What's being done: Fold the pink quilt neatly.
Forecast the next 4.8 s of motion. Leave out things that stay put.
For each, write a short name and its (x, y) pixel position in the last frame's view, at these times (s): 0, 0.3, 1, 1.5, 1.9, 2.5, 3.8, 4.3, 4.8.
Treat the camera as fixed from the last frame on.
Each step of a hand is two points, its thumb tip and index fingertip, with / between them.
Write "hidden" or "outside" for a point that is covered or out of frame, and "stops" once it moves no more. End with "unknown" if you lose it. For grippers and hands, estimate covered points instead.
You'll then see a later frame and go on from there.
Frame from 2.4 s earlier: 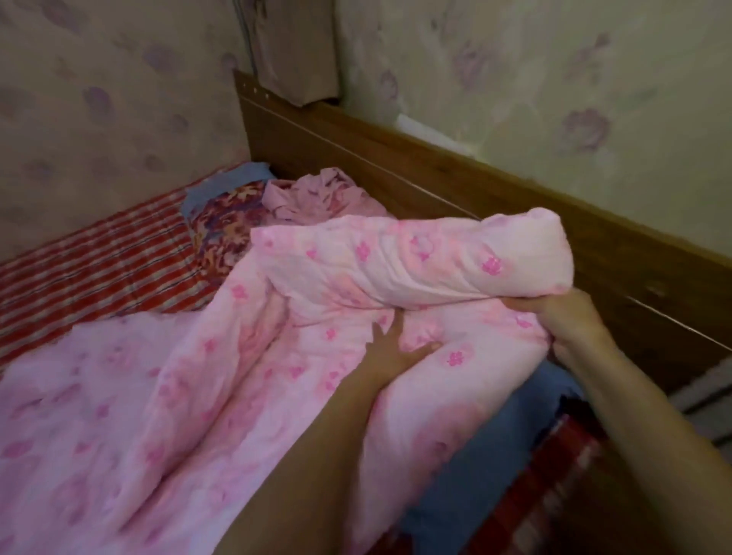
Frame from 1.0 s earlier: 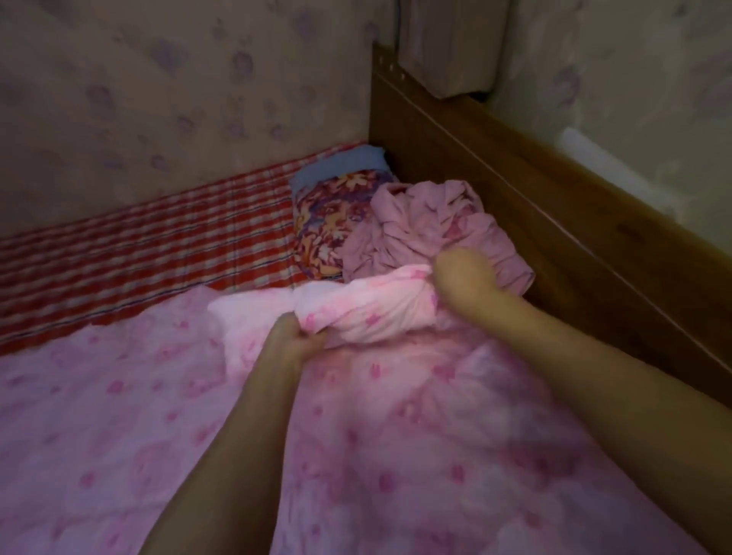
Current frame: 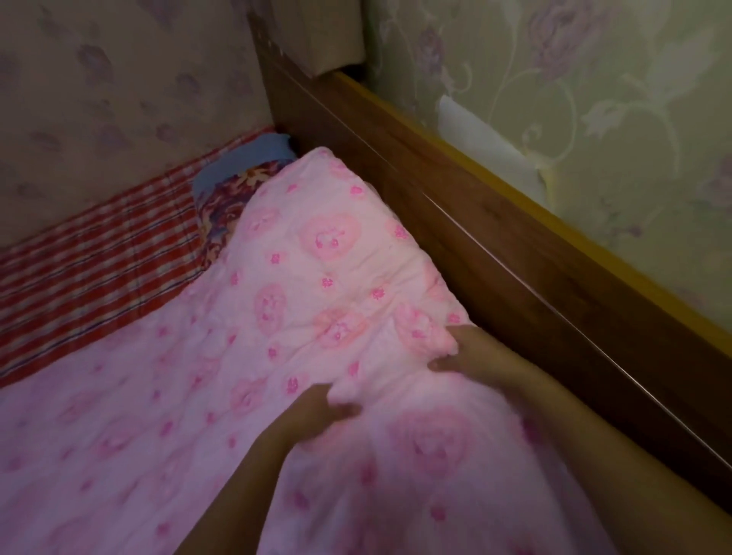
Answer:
pink patterned quilt: (280, 383) (293, 349) (354, 417) (284, 519) outside outside (244, 385) (220, 392) (260, 554)
left hand: (364, 413)/(358, 398) (373, 292)/(354, 297) (416, 367)/(378, 323) outside/(458, 548) outside outside (332, 394)/(297, 372) (317, 406)/(293, 382) (110, 502)/(184, 461)
right hand: (428, 368)/(423, 350) (450, 301)/(465, 301) outside/(604, 537) outside outside/(319, 535) (277, 482)/(267, 430) (314, 216)/(341, 173) (319, 233)/(302, 239) (496, 422)/(491, 421)

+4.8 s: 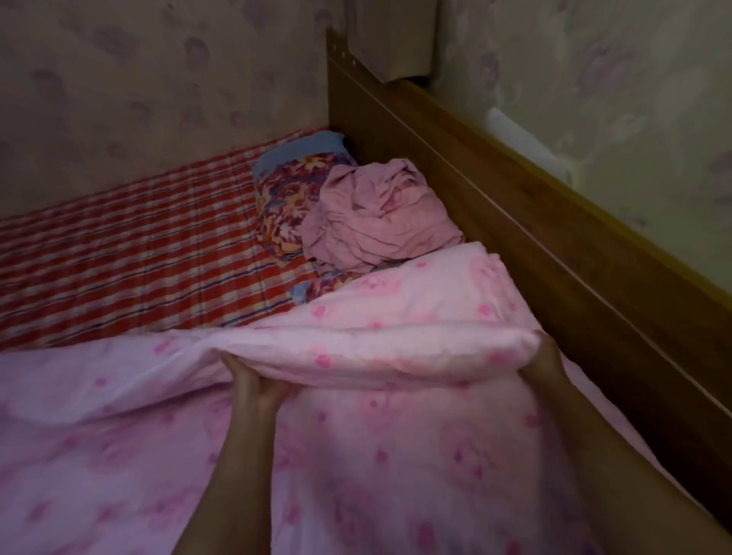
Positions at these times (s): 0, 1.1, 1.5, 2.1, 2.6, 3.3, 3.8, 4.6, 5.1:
pink patterned quilt: (320, 412) (323, 488) (316, 502) (237, 528) outside outside outside outside outside
left hand: (223, 346)/(267, 339) outside outside outside outside outside outside outside outside
right hand: (513, 349)/(508, 354) (662, 498)/(679, 520) (658, 511)/(678, 494) outside outside outside outside outside outside

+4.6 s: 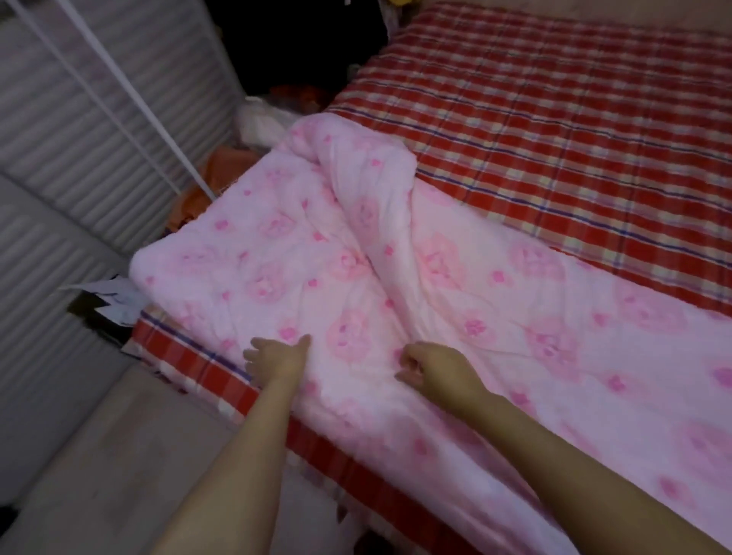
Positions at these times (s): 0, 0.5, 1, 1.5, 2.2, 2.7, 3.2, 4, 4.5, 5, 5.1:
pink patterned quilt: (446, 332) (376, 314) (357, 345) (382, 365) (377, 358) (252, 271) (248, 265) (292, 297) (301, 310) (284, 312) (278, 315)
left hand: (305, 337)/(256, 349) (229, 335)/(234, 339) (223, 359)/(193, 332) (317, 334)/(279, 309) (290, 391)/(290, 390) (140, 235)/(172, 256) (115, 284)/(120, 286) (202, 254)/(174, 242) (174, 264)/(173, 275) (138, 269)/(127, 302) (127, 279)/(126, 319)
right hand: (392, 376)/(400, 352) (339, 451)/(339, 417) (357, 343)/(389, 317) (328, 498)/(318, 430) (322, 308)/(338, 305) (157, 241)/(161, 198) (146, 311)/(112, 297) (252, 333)/(277, 323) (268, 408)/(273, 383) (234, 365)/(247, 363) (236, 336)/(251, 327)

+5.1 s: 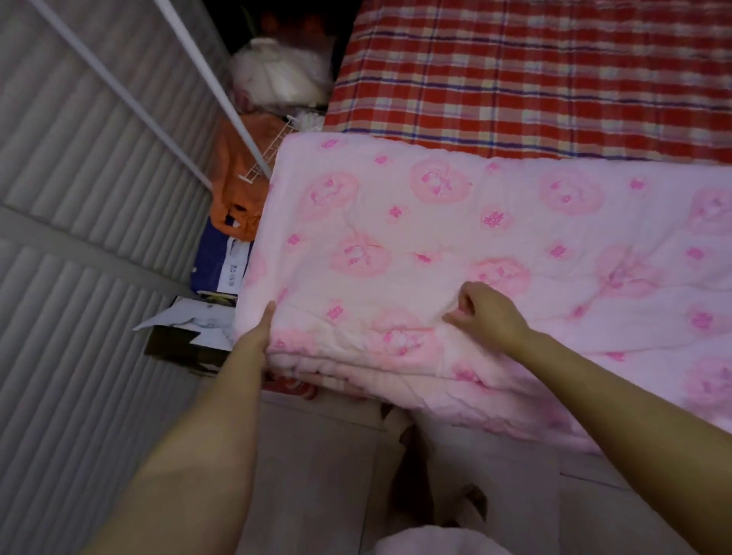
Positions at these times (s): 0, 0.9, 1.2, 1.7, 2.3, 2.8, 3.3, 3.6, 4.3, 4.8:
pink patterned quilt: (486, 286) outside outside outside outside (547, 282) (586, 287) (630, 279) outside outside
left hand: (272, 295)/(264, 343) (722, 254)/(660, 204) outside (639, 310)/(580, 316) (571, 195)/(555, 203) (381, 222)/(320, 213) (542, 219)/(493, 148) (602, 287)/(539, 222) outside outside
right hand: (443, 322)/(456, 307) outside/(730, 228) outside outside outside/(723, 196) (466, 271)/(485, 276) (585, 260)/(572, 264) (590, 314)/(581, 319) outside outside

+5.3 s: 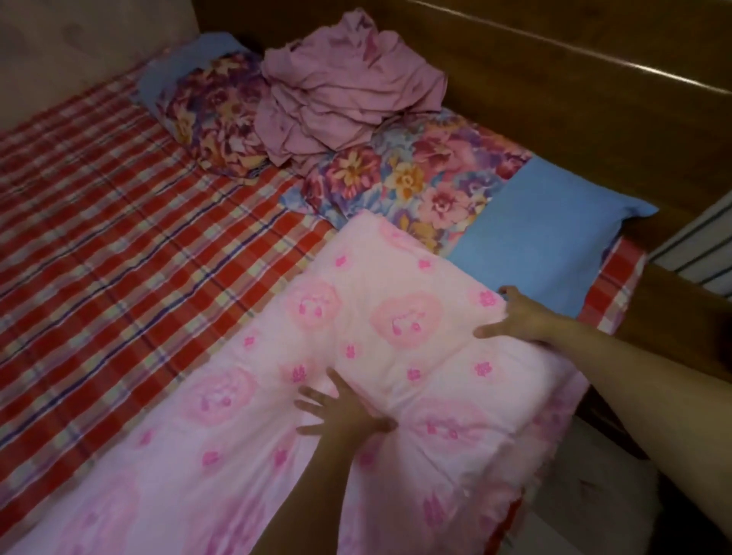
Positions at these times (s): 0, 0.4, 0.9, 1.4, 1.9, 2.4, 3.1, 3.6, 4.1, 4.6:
pink patterned quilt: (326, 412) (313, 422) (253, 525) outside outside outside outside outside outside outside
left hand: (398, 421)/(322, 370) (394, 416)/(324, 373) (448, 495)/(388, 460) (390, 508)/(214, 536) outside outside outside outside outside outside
right hand: (472, 336)/(497, 298) (463, 346)/(476, 329) (458, 371)/(476, 315) outside outside outside outside outside outside outside

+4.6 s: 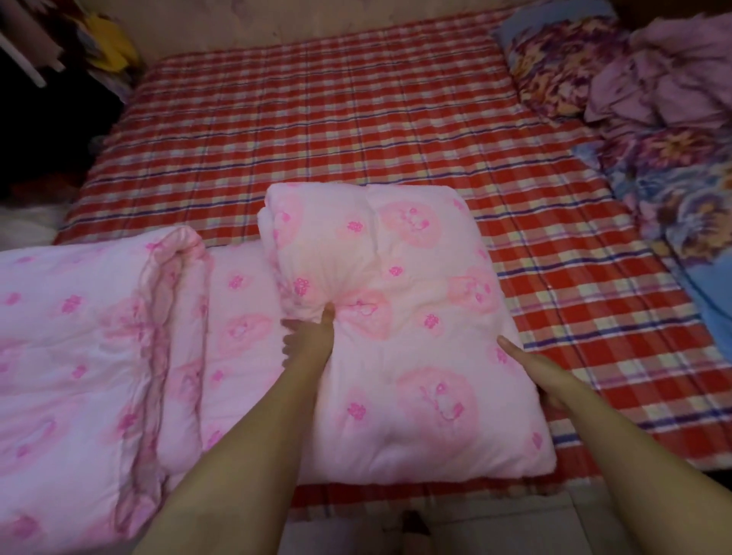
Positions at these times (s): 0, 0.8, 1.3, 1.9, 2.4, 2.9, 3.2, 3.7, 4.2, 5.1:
pink patterned quilt: (274, 355) outside outside outside outside outside outside outside outside outside
right hand: (492, 340)/(488, 361) outside outside outside outside outside outside outside outside (114, 507)/(137, 480)

